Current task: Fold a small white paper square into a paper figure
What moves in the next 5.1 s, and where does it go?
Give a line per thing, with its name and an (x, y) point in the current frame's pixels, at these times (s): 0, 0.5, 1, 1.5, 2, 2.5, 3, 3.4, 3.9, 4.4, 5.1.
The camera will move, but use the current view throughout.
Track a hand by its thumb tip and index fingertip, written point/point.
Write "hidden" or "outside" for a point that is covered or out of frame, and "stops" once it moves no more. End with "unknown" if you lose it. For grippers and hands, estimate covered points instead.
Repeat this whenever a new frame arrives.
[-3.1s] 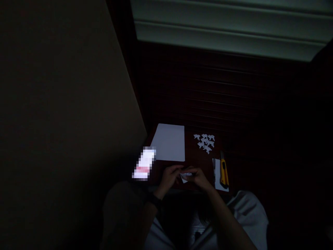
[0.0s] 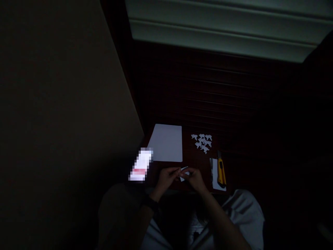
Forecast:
right hand: (182, 174)/(181, 174) (183, 174)/(182, 173) (184, 172)/(182, 171) (183, 173)/(182, 170) (184, 173)/(182, 171) (184, 173)/(182, 171) (184, 173)/(183, 172) (184, 174)/(184, 172) (184, 174)/(186, 166) (184, 176)/(186, 168) (182, 180)/(182, 168)

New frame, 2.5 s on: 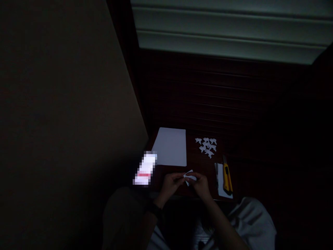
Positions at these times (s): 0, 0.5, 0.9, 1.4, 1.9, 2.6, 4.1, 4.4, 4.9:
left hand: (185, 179)/(186, 174) (185, 179)/(186, 175) (185, 176)/(186, 176) (183, 176)/(185, 177) (185, 179)/(186, 179) (186, 180)/(187, 178) (187, 177)/(185, 174) (186, 177)/(185, 175) (183, 171)/(182, 174)
right hand: (189, 177)/(187, 175) (188, 178)/(187, 176) (188, 178)/(188, 177) (188, 179)/(191, 170) (189, 181)/(190, 172) (187, 185)/(186, 173) (190, 175)/(189, 175) (190, 175)/(190, 177) (187, 173)/(188, 177)

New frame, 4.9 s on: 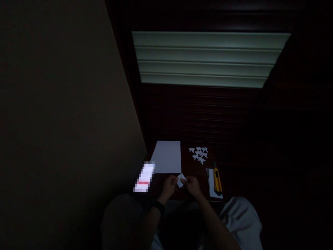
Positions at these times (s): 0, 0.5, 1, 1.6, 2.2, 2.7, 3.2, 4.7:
small folded white paper square: (181, 181) (180, 181) (180, 185) (181, 183) (184, 187) (184, 188) (184, 187) (182, 184)
left hand: (178, 178)/(178, 181) (180, 180)/(178, 182) (179, 182)/(177, 187) (178, 179)/(179, 187) (181, 183)/(180, 191) (181, 184)/(181, 192) (181, 185)/(180, 190) (180, 178)/(182, 178)
right hand: (182, 179)/(183, 184) (184, 179)/(184, 185) (184, 182)/(184, 188) (185, 179)/(186, 186) (182, 188)/(182, 179) (183, 191)/(182, 181) (183, 189)/(182, 181) (186, 181)/(186, 176)

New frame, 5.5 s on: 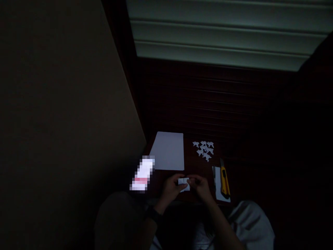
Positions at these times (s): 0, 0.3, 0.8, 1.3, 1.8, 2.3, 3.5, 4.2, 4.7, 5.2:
right hand: (189, 181)/(188, 178) (190, 182)/(188, 178) (189, 184)/(186, 178) (189, 182)/(189, 180) (188, 187)/(187, 184) (188, 187)/(186, 185) (189, 182)/(189, 183) stops

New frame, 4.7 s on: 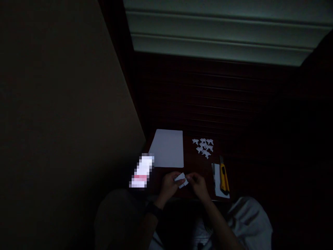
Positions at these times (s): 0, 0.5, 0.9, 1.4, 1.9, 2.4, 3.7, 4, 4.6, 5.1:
small folded white paper square: (182, 181) (181, 181) (181, 181) (181, 182) (182, 182) (183, 187) (179, 179) (181, 180) stops
left hand: (185, 180)/(184, 176) (184, 179)/(184, 177) (184, 180)/(183, 176) (184, 181)/(183, 176) (185, 184)/(184, 176) (186, 189)/(186, 180) (182, 178)/(179, 171) (183, 178)/(180, 174) (183, 178)/(181, 175) (183, 180)/(182, 176)
right hand: (189, 176)/(188, 179) (189, 176)/(188, 178) (189, 176)/(188, 178) (187, 179)/(189, 177) (188, 179)/(191, 175) (187, 184)/(189, 179) stops

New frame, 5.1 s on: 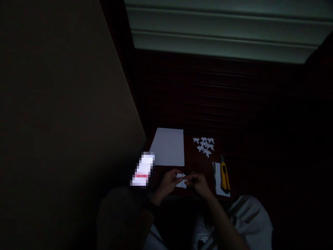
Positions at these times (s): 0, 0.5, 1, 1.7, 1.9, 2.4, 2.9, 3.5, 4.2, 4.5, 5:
left hand: (183, 178)/(182, 175) (185, 184)/(183, 175) (184, 183)/(183, 176) (184, 184)/(183, 178) (185, 183)/(184, 178) (167, 165)/(164, 157) (186, 177)/(185, 169) (187, 179)/(185, 172) (186, 181)/(184, 178) stops

